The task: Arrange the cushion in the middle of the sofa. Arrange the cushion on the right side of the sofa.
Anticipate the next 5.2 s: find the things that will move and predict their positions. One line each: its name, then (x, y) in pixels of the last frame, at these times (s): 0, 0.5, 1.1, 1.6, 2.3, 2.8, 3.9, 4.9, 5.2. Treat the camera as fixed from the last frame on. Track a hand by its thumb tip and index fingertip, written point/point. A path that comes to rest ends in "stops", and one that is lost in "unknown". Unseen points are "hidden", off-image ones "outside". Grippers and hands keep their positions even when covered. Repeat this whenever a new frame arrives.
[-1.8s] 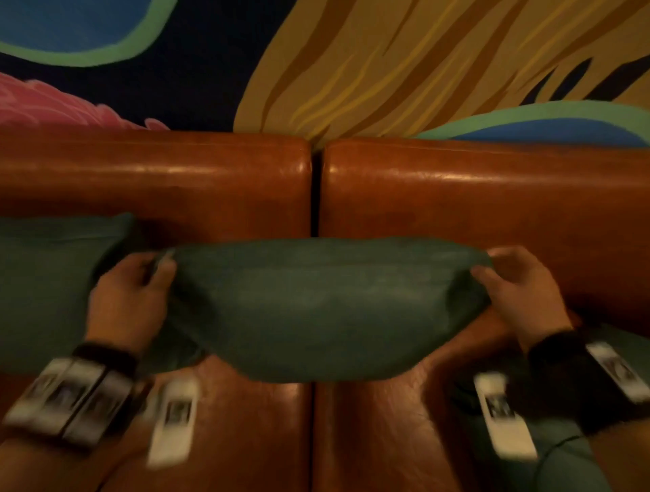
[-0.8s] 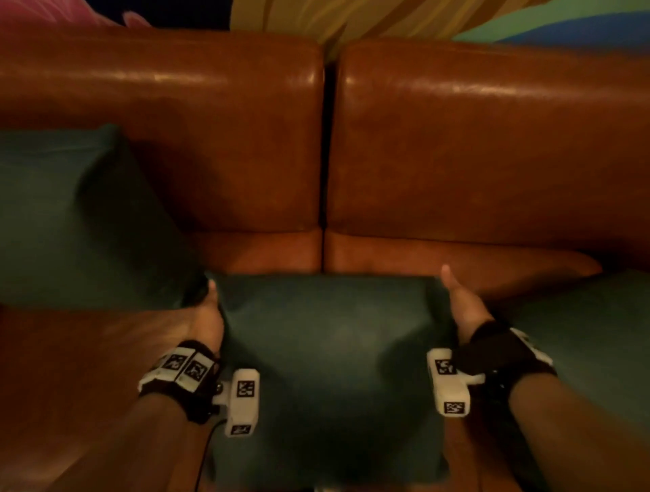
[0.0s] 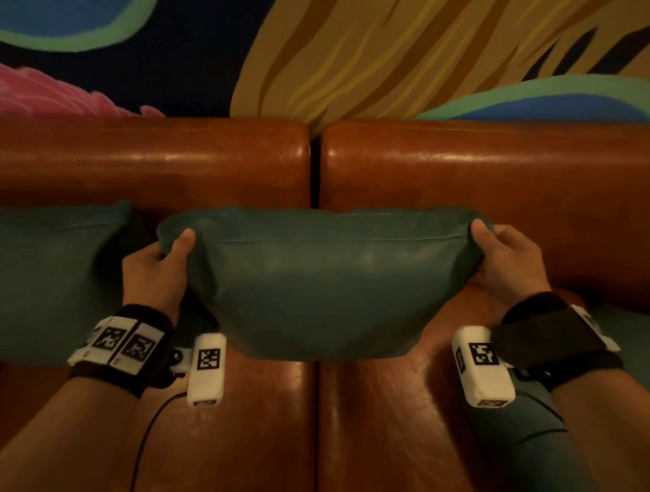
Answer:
dark green square cushion: (325, 280) (324, 282) (318, 283) (318, 283) (312, 284) (312, 284) (320, 275) (329, 284) (329, 284)
dark green square cushion: (579, 411) (579, 411) (579, 411) (579, 411) (579, 411) (579, 411) (579, 411) (579, 411) (593, 433)
left hand: (196, 229)/(204, 236) (189, 221)/(192, 251) (191, 218)/(185, 240) (261, 229)/(261, 214) (239, 234)/(261, 235) (217, 295)/(238, 300) (241, 358)/(247, 357) (445, 406)/(451, 404) (467, 395)/(455, 391)
right hand: (471, 222)/(473, 238) (464, 217)/(470, 235) (456, 217)/(463, 237) (355, 232)/(368, 226) (417, 217)/(404, 219) (418, 279)/(403, 275) (405, 361)/(405, 352) outside outside/(647, 409)

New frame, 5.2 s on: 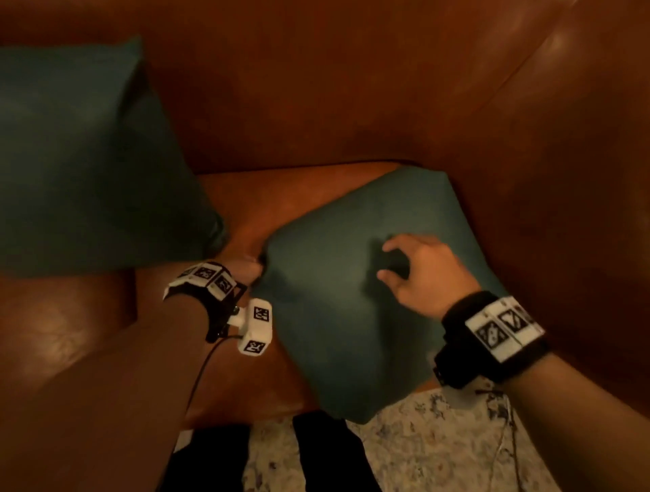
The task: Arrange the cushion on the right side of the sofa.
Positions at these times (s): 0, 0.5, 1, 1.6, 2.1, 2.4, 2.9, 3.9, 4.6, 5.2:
dark green square cushion: (378, 289) (378, 293) (372, 291) (374, 293) (332, 298) (338, 304) (343, 310) (336, 300) (335, 289) (333, 301)
left hand: (255, 272)/(254, 273) (253, 326)/(254, 323) (241, 308)/(236, 300) (229, 285)/(230, 295) (222, 237)/(200, 226) (357, 305)/(315, 234) (351, 303)/(309, 233) (351, 300)/(305, 237) (353, 299)/(303, 238) (407, 187)/(408, 189)
right hand: (381, 273)/(384, 251) (341, 291)/(344, 258) (340, 280)/(348, 251) (338, 283)/(346, 253) (412, 251)/(423, 258) (441, 211)/(440, 231) (402, 214)/(390, 216) (413, 161)/(415, 164) (421, 192)/(415, 194) (441, 211)/(436, 211)

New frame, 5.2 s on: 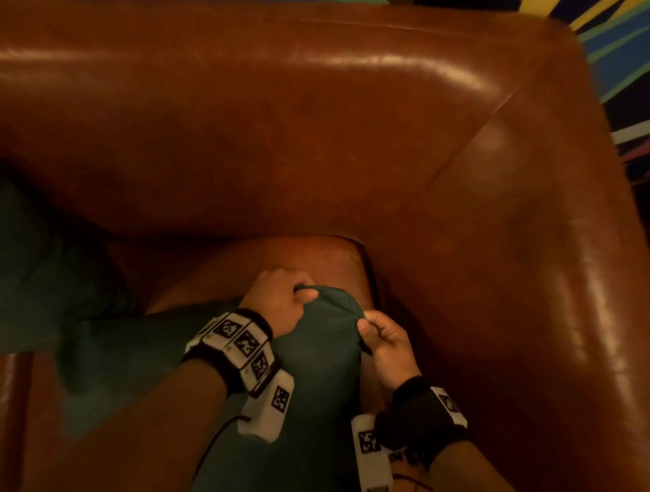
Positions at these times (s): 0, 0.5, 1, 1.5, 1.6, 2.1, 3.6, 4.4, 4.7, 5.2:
dark green square cushion: (223, 416) (219, 422) (224, 425) (202, 418) (193, 424) (180, 427) (236, 416) (239, 428) (238, 424) (245, 422)
left hand: (314, 292)/(318, 292) (331, 305)/(337, 291) unknown
right hand: (354, 320)/(344, 323) (344, 311)/(356, 310) (303, 329)/(311, 305) (176, 486)/(177, 414) (174, 481)/(176, 408) (178, 483)/(179, 412) outside/(343, 478) outside outside/(345, 491) outside

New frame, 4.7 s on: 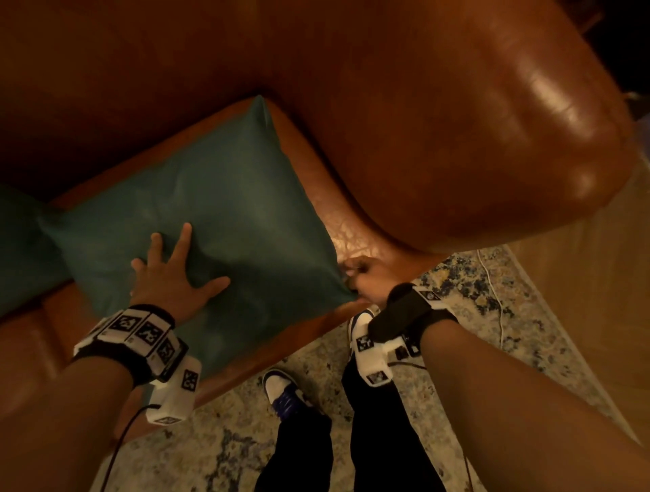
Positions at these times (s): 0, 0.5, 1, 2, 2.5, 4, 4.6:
dark green square cushion: (205, 241) (210, 247) (235, 248) (250, 266) (219, 260) (248, 259) (252, 259)
left hand: (226, 278)/(186, 226) (227, 279)/(187, 227) (248, 277)/(203, 225) (103, 219)/(109, 222) (172, 223)/(174, 188) (171, 327)/(154, 327) (202, 247)/(177, 227)
right hand: (341, 282)/(333, 271) (389, 287)/(385, 271) (371, 262)/(373, 270) (248, 252)/(235, 195) (249, 254)/(237, 197) (218, 235)/(210, 183) (215, 212)/(216, 176)

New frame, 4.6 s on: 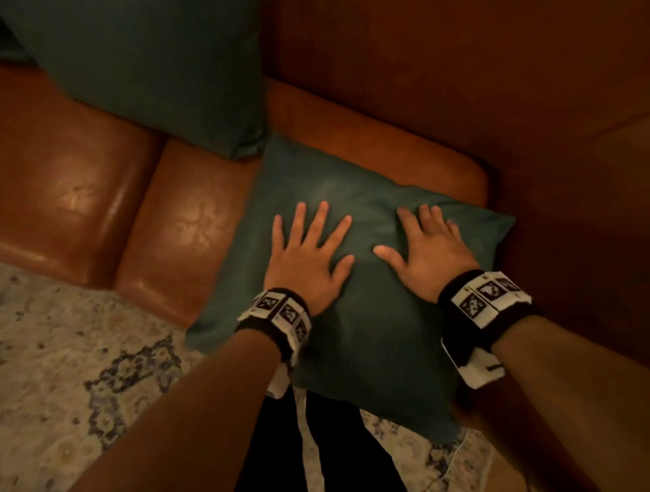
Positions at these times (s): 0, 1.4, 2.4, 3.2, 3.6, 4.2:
dark green square cushion: (350, 284) (365, 277) (359, 279) (359, 295) (358, 288) (358, 288)
left hand: (347, 260)/(343, 222) (367, 270)/(356, 223) (275, 289)/(272, 235) (244, 390)/(232, 382) (213, 384)/(215, 363) (222, 217)/(281, 236)
right hand: (386, 248)/(407, 211) (464, 340)/(487, 340) (442, 388)/(455, 388) (383, 449)/(387, 447) (418, 453)/(421, 404) (530, 328)/(472, 302)

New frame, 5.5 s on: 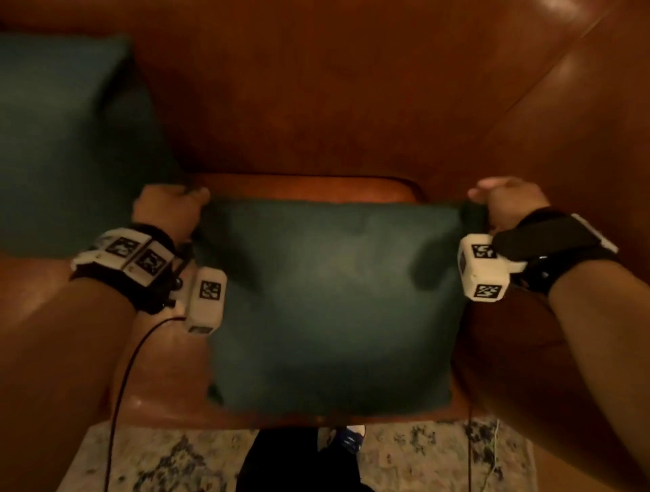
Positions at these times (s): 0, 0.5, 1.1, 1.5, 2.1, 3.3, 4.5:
dark green square cushion: (335, 302) (331, 264) (328, 360) (325, 345) (322, 325) (320, 332) (323, 340)
left hand: (208, 188)/(199, 203) (181, 361)/(165, 365) (202, 396)/(194, 375) (289, 274)/(284, 241) (215, 219)/(219, 223) (247, 236)/(240, 227) (215, 408)/(200, 396)
right hand: (470, 192)/(470, 180) (506, 345)/(524, 325) (439, 386)/(431, 359) (347, 320)/(359, 268) (349, 319)/(360, 271) (339, 311)/(351, 261) (337, 315)/(350, 271)

